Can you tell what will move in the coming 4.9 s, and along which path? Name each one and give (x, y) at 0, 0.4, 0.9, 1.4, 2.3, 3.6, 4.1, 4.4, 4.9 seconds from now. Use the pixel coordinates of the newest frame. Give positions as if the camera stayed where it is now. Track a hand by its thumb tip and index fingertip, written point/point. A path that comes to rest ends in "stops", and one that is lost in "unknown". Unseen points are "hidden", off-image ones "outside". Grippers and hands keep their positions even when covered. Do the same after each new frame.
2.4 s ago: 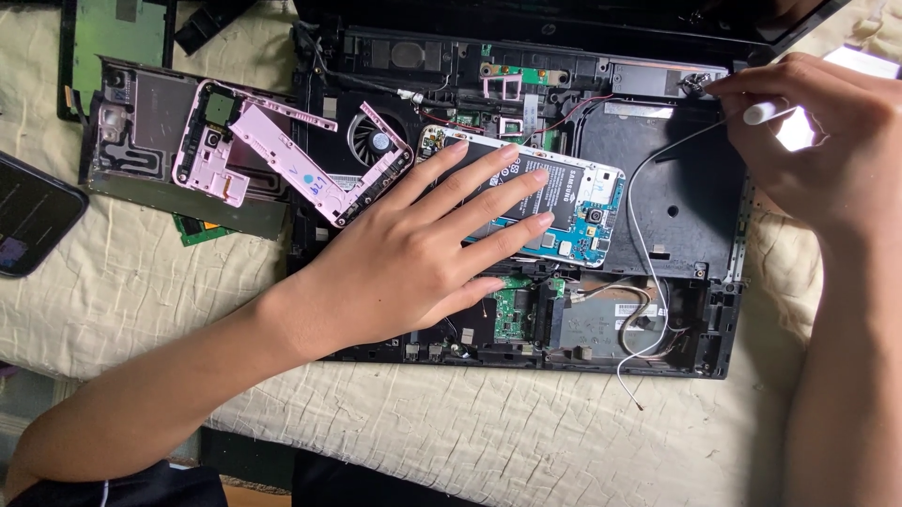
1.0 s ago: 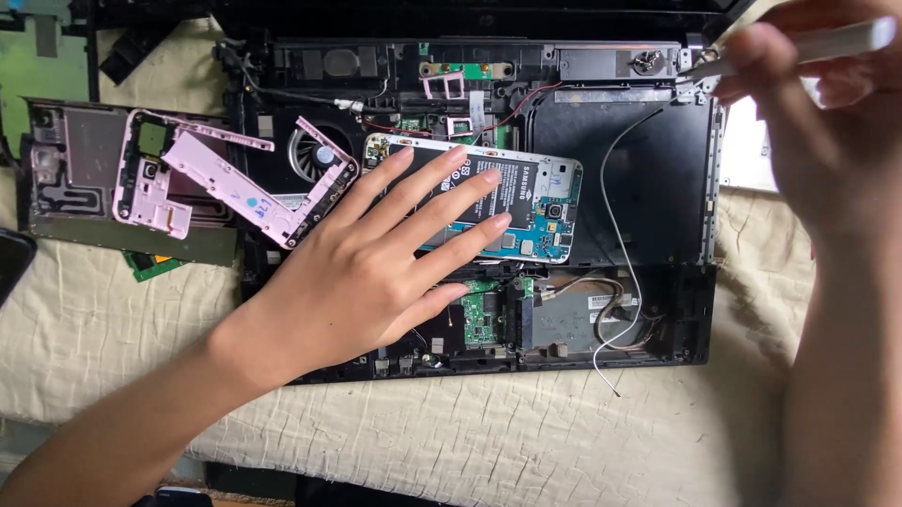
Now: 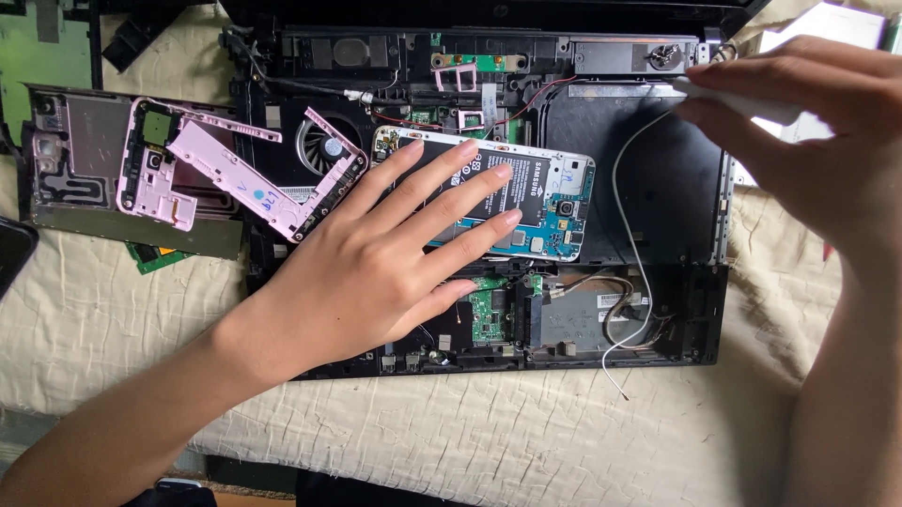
white-handled precision screwdriver: (736, 100) (721, 131) (764, 116) (717, 128) (744, 170) (546, 308) (552, 313) (550, 305) (549, 299)
left hand: (478, 281)/(517, 213) (477, 280)/(516, 213) (478, 282)/(515, 214) (479, 280)/(517, 213) (483, 270)/(507, 219) (468, 301)/(446, 279) (465, 301)/(452, 284) (465, 299)/(453, 282) (470, 305)/(456, 285)
right hand: (681, 105)/(693, 77) (670, 116)/(681, 94) (709, 118)/(726, 88) (673, 103)/(684, 90) (687, 176)/(696, 140) (513, 319)/(525, 296) (520, 323)/(531, 295) (519, 316)/(529, 289) (522, 307)/(524, 283)

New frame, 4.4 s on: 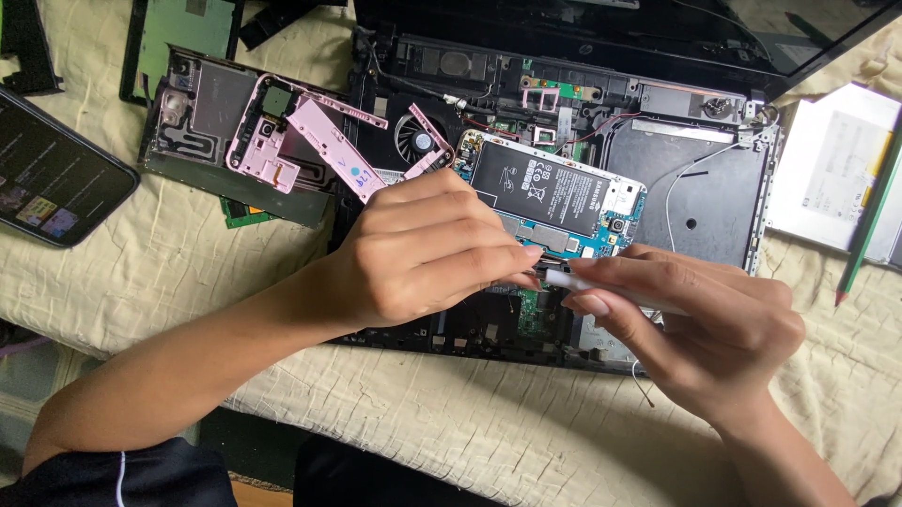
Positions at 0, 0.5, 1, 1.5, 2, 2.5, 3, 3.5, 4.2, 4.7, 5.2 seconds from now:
white-handled precision screwdriver: (606, 290) (605, 285) (602, 281) (600, 278) (693, 241) (549, 142) (494, 194) (489, 185) (506, 189) (488, 195) (480, 199)
left hand: (540, 270)/(534, 253) (543, 276)/(538, 254) (547, 276)/(537, 256) (545, 274)/(535, 255) (457, 321)/(511, 199) (434, 108)/(466, 106) (448, 173)/(474, 175) (450, 161)/(474, 174) (492, 241)/(509, 159) (487, 216)/(498, 204) (493, 220)/(473, 180)
right hand: (577, 297)/(587, 276) (582, 288)/(583, 270) (598, 275)/(579, 272) (598, 270)/(571, 273) (637, 252)/(674, 228) (523, 222)/(545, 197) (460, 212)/(476, 180) (457, 202)/(470, 168) (441, 210)/(494, 182) (488, 220)/(477, 202) (422, 202)/(516, 214)

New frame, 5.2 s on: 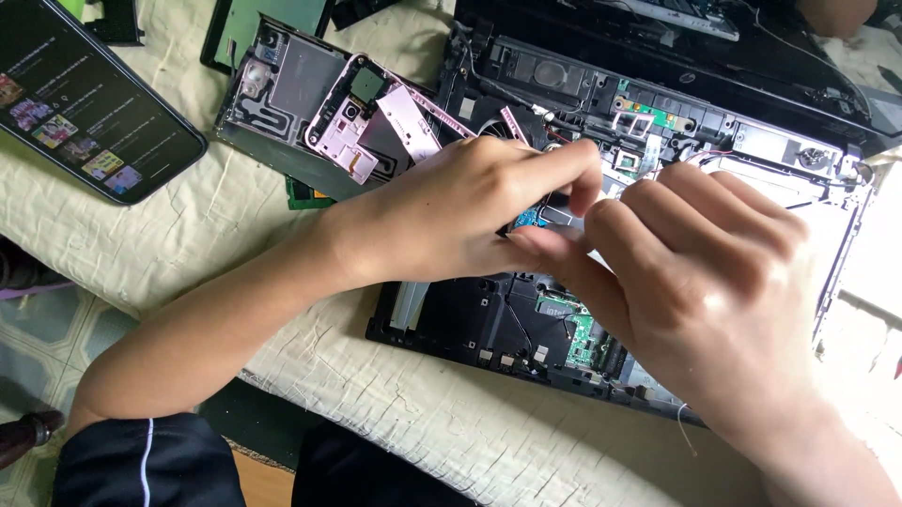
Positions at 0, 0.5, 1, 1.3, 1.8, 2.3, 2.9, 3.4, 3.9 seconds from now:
pink L-shaped phone frame piece: (421, 144) (421, 144) (421, 144) (434, 128) stops
left hand: (586, 259)/(572, 215) (566, 246)/(579, 239) (566, 247)/(565, 220) (554, 228)/(595, 231) (577, 250)/(574, 226) (553, 243)/(598, 230) (571, 247)/(569, 234) (561, 271)/(603, 225) (539, 275)/(591, 220)
right hand: (516, 231)/(613, 258) (589, 262)/(584, 238) (528, 207)/(621, 257) (579, 261)/(577, 242) (556, 205)/(616, 246) (636, 223)/(601, 251) (578, 216)/(606, 249) (596, 224)/(601, 257) (575, 219)/(571, 229)

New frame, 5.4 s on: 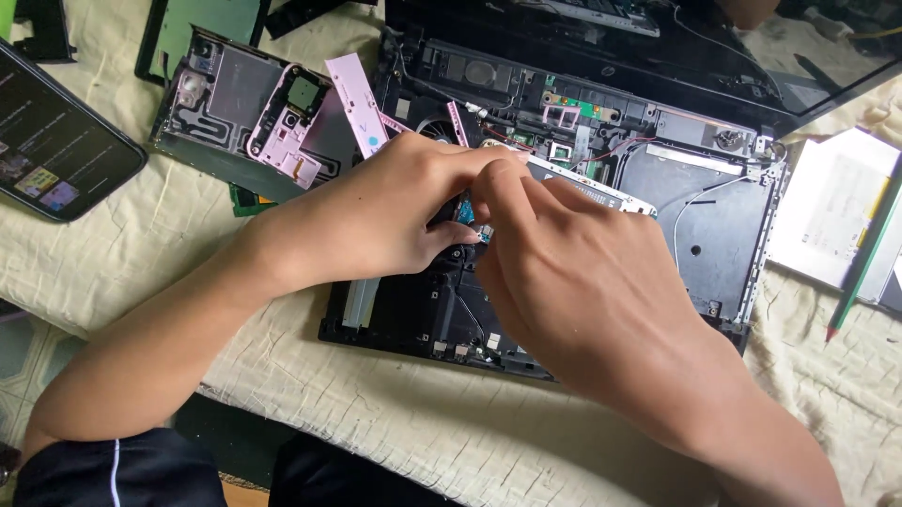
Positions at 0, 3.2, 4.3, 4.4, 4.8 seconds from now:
left hand: (473, 248)/(528, 183) (421, 78)/(508, 71) (511, 151)/(541, 152) (501, 157)/(545, 151) (483, 169)/(540, 156)
right hand: (502, 233)/(501, 213) (518, 211)/(536, 222) (524, 237)/(530, 216) (515, 232)/(536, 213) (500, 205)/(548, 230)

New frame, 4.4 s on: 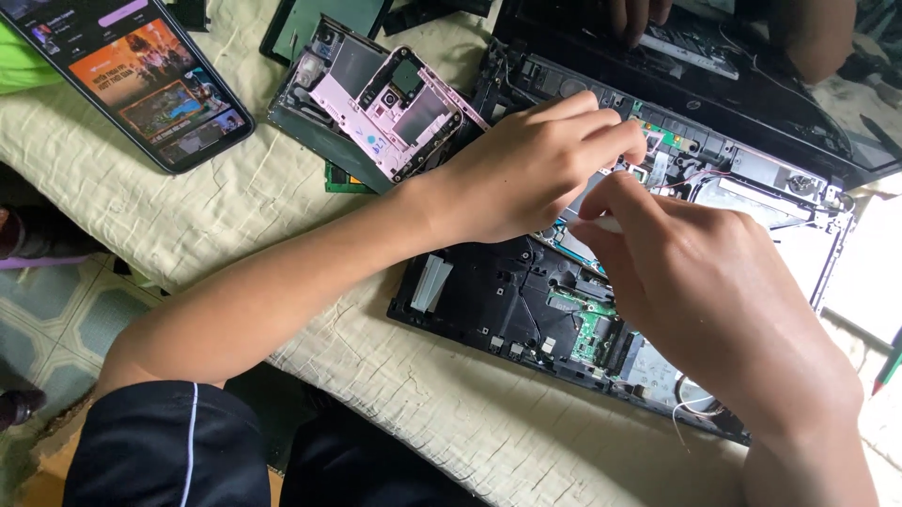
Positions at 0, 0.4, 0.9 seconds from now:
left hand: (571, 167)/(618, 165) (551, 176)/(613, 169) (552, 159)/(616, 163)
right hand: (581, 236)/(604, 221) (568, 210)/(610, 239) (398, 468)/(462, 422)

